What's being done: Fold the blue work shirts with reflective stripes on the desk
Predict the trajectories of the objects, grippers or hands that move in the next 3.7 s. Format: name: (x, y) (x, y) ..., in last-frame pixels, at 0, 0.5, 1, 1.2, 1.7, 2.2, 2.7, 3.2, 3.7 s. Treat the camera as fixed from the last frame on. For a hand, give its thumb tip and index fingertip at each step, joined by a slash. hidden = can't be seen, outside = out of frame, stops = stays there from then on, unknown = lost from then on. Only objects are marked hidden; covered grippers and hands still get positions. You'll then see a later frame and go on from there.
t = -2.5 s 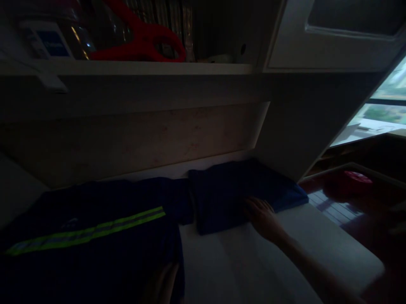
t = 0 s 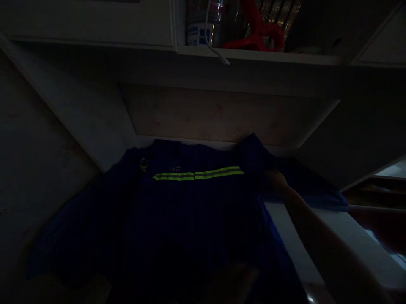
left hand: (238, 286)/(240, 264) (148, 252)/(146, 241) (155, 229)/(158, 225) (169, 186)/(168, 180) (150, 162)/(145, 164) (123, 170)/(111, 164) (187, 188)/(187, 181) (184, 188)/(183, 185) (182, 187)/(183, 185)

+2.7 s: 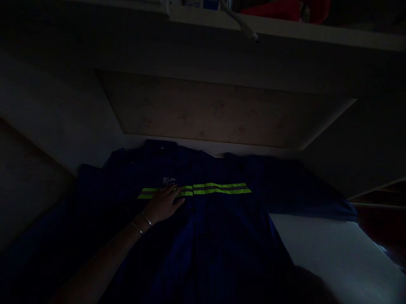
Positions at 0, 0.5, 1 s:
blue work shirt with reflective stripes: (193, 230) (193, 227) (191, 220)
right hand: (287, 269)/(284, 272) (236, 178)/(233, 176) (203, 154)/(205, 153)

